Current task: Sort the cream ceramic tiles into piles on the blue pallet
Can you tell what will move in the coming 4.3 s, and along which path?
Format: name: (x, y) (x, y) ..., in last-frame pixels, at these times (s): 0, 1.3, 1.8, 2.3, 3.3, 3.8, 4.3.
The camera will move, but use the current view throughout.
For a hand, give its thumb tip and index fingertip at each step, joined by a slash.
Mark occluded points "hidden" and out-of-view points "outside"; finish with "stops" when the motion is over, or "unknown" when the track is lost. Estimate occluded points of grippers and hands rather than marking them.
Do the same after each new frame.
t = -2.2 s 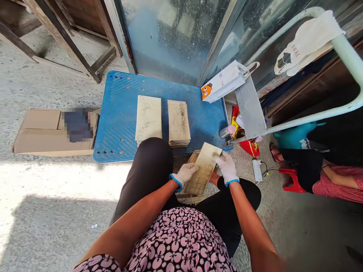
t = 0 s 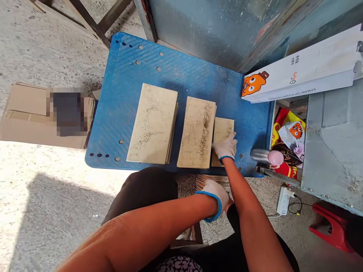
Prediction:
cream ceramic tile: hidden hidden (215, 208) (236, 219) (246, 182) (247, 147) (229, 136)
left hand: (218, 207)/(220, 199) (219, 196)/(218, 185) (220, 196)/(218, 186) unknown

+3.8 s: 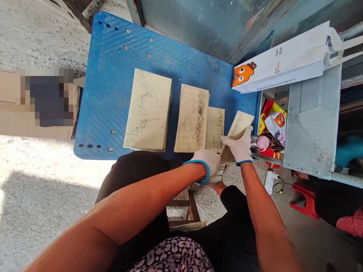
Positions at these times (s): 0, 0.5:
cream ceramic tile: (237, 133) (221, 125)
right hand: (222, 140)/(249, 127) (208, 128)/(231, 117)

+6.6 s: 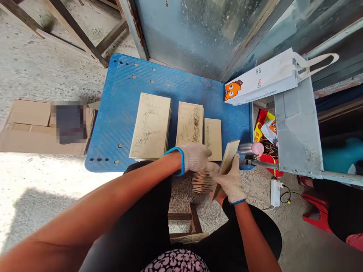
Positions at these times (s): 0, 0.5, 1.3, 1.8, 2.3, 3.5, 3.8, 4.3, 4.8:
cream ceramic tile: (226, 164) (223, 139) (213, 134) (213, 137) stops
cream ceramic tile: hidden hidden hidden hidden hidden (224, 194) (236, 186) (227, 151) (219, 143)
left hand: (218, 166)/(206, 159) (165, 123)/(151, 109) stops
right hand: (211, 170)/(237, 155) (210, 145)/(234, 135) (202, 141)/(224, 132) (219, 154)/(240, 151) (201, 194)/(224, 187) (222, 195)/(246, 187) (241, 184)/(262, 173) (232, 140)/(249, 137) (217, 127)/(232, 123)

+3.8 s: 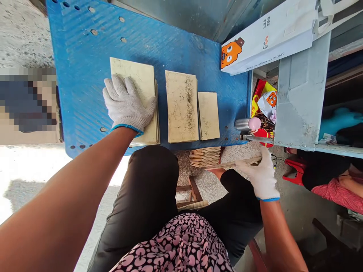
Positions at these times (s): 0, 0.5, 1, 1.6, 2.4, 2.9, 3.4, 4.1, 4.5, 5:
cream ceramic tile: (234, 164) (226, 130) (216, 121) (211, 119) (209, 114) stops
right hand: (237, 161)/(257, 149) (230, 118)/(248, 114) (212, 102)/(229, 98) (200, 99)/(218, 93) (200, 128)/(222, 117) (199, 127)/(220, 116) (199, 127)/(220, 115) (208, 153)/(228, 144) (197, 167)/(221, 157) (198, 165)/(219, 156)

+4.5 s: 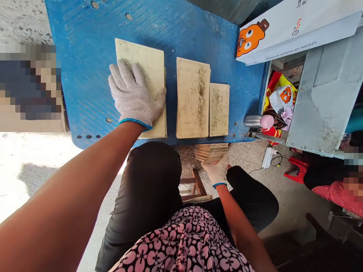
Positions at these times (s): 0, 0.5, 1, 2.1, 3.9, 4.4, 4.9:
cream ceramic tile: hidden hidden (221, 166) (251, 135) hidden hidden (251, 123)
left hand: (165, 95)/(135, 66) (164, 94)/(136, 66) (165, 93)/(136, 65) (223, 130)/(221, 129) unknown
right hand: (203, 163)/(227, 154) (203, 161)/(225, 153) (210, 164)/(233, 156) (267, 129)/(266, 124) (263, 118)/(258, 119) unknown

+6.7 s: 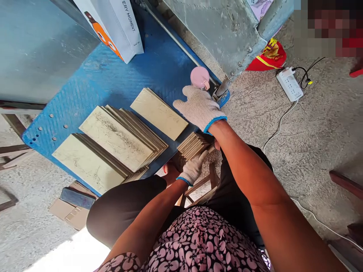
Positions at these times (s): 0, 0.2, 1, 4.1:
cream ceramic tile: hidden (203, 152) (161, 122) (156, 114)
right hand: (175, 102)/(182, 102) (176, 111)/(184, 111) (146, 100)/(164, 113) (163, 112)/(168, 99)

